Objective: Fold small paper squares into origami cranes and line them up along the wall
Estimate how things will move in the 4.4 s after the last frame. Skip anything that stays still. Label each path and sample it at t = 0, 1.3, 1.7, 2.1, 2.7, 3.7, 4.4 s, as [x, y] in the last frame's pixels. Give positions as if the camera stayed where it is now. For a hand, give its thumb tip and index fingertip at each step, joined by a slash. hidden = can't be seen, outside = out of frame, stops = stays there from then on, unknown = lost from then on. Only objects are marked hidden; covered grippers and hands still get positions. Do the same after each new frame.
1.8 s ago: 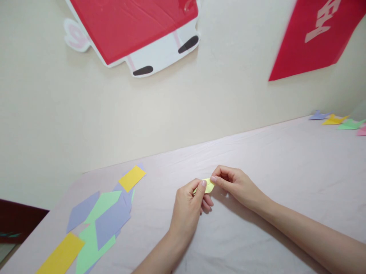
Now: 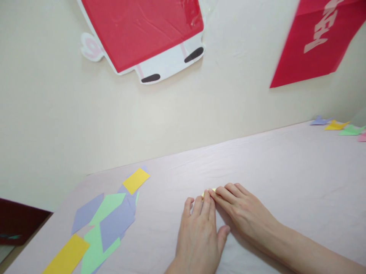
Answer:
left hand: [227, 222]/[214, 196] [214, 225]/[201, 199] [212, 201]/[211, 196] [208, 196]/[210, 196] [206, 198]/[207, 195] [207, 199]/[208, 196] [206, 200]/[210, 198]
right hand: [220, 205]/[212, 197] [235, 192]/[224, 185] [216, 195]/[213, 198] [217, 192]/[216, 197] [215, 193]/[211, 193] [213, 196]/[210, 196] [217, 194]/[214, 197]

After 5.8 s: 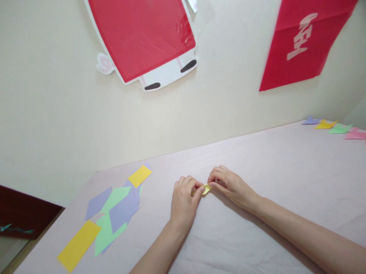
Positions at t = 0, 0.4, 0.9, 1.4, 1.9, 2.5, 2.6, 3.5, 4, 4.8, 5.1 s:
pale yellow folded origami paper: [205, 190] [205, 188] [207, 188] [206, 177] [204, 180] [209, 186] [209, 186] [204, 183] [204, 181] [204, 181] [201, 180]
left hand: [204, 187]/[203, 192] [203, 186]/[203, 191] [205, 186]/[204, 192] [201, 179]/[202, 184] [206, 180]/[207, 182] [209, 183]/[210, 189] [209, 183]/[209, 189] [205, 181]/[206, 186] stops
right hand: [209, 182]/[211, 187] [211, 179]/[213, 185] [209, 181]/[212, 187] [207, 178]/[210, 180] [207, 178]/[207, 177] [208, 177]/[210, 182] [207, 177]/[209, 182] [207, 179]/[209, 183] [205, 180]/[210, 187] [207, 182]/[211, 187] [206, 182]/[208, 186]

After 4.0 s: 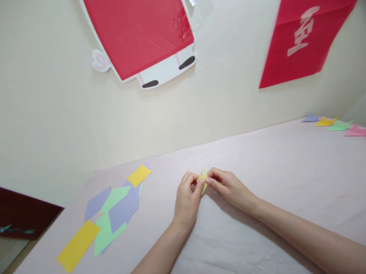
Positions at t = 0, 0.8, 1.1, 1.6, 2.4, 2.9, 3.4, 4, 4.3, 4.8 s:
pale yellow folded origami paper: [204, 180] [204, 180] [201, 179] [207, 180] [208, 182] [210, 181] [212, 180] [210, 177] stops

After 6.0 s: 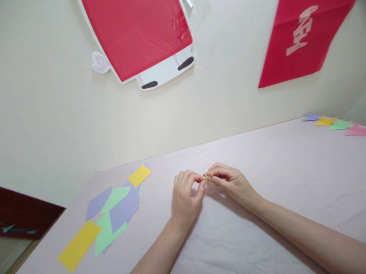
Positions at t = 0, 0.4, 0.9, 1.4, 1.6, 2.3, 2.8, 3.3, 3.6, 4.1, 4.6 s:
pale yellow folded origami paper: [208, 179] [208, 181] [207, 181] [206, 181] [207, 180] [211, 176] [211, 175] [211, 177] [210, 178] [213, 170] [217, 176]
left hand: [203, 180]/[204, 185] [204, 180]/[205, 185] [202, 181]/[205, 185] [202, 184]/[204, 186] [202, 183]/[204, 186] [205, 184]/[207, 184] [210, 183]/[208, 185] [206, 180]/[207, 184] [205, 181]/[207, 187] [215, 178]/[216, 188] [212, 178]/[213, 182]
right hand: [208, 177]/[205, 181] [208, 178]/[205, 183] [207, 179]/[203, 182] [207, 180]/[208, 186] [208, 179]/[208, 184] [207, 177]/[214, 184] [207, 176]/[210, 183] [208, 176]/[215, 183] [207, 177]/[214, 183] [212, 170]/[216, 177] [212, 169]/[215, 175]

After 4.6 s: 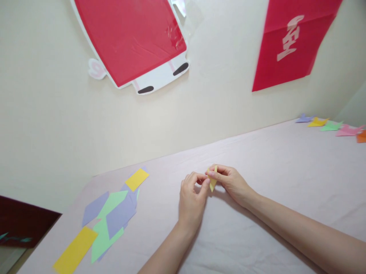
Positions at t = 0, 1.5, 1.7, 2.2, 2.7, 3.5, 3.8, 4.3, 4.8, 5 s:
pale yellow folded origami paper: [213, 179] [210, 175] [212, 176] [212, 176] [213, 176] [214, 179] [214, 180] [209, 177] [202, 176] [203, 177]
left hand: [208, 180]/[210, 184] [203, 175]/[205, 181] [204, 175]/[205, 180] [207, 176]/[208, 181] [206, 178]/[208, 181] [206, 179]/[207, 182] [209, 179]/[209, 182] [204, 174]/[205, 179] [198, 174]/[198, 181] [200, 175]/[198, 183]
right hand: [208, 172]/[211, 177] [205, 176]/[203, 179] [206, 176]/[203, 178] [207, 175]/[204, 179] [207, 174]/[208, 178] [207, 173]/[210, 179] [207, 173]/[211, 178] [206, 172]/[211, 178] [210, 176]/[205, 173] [209, 177]/[205, 177]

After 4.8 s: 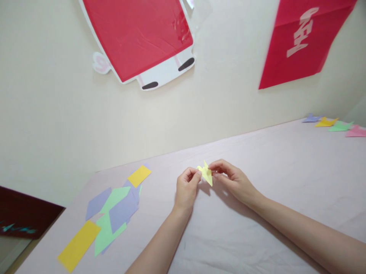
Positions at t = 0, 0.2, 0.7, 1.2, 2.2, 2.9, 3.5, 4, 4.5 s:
pale yellow folded origami paper: [206, 174] [207, 174] [209, 174] [209, 174] [207, 170] [210, 177] [210, 178] [213, 177] [214, 178]
left hand: [202, 172]/[202, 179] [203, 173]/[201, 181] [211, 176]/[209, 179] [209, 174]/[207, 178] [208, 175]/[202, 176] [213, 179]/[208, 176] [217, 181]/[215, 192] [215, 177]/[220, 188] [212, 175]/[220, 187]
right hand: [214, 174]/[209, 171] [213, 175]/[209, 175] [211, 173]/[214, 171] [211, 172]/[212, 165] [209, 173]/[216, 174] [209, 176]/[214, 179] [209, 175]/[216, 181] stops

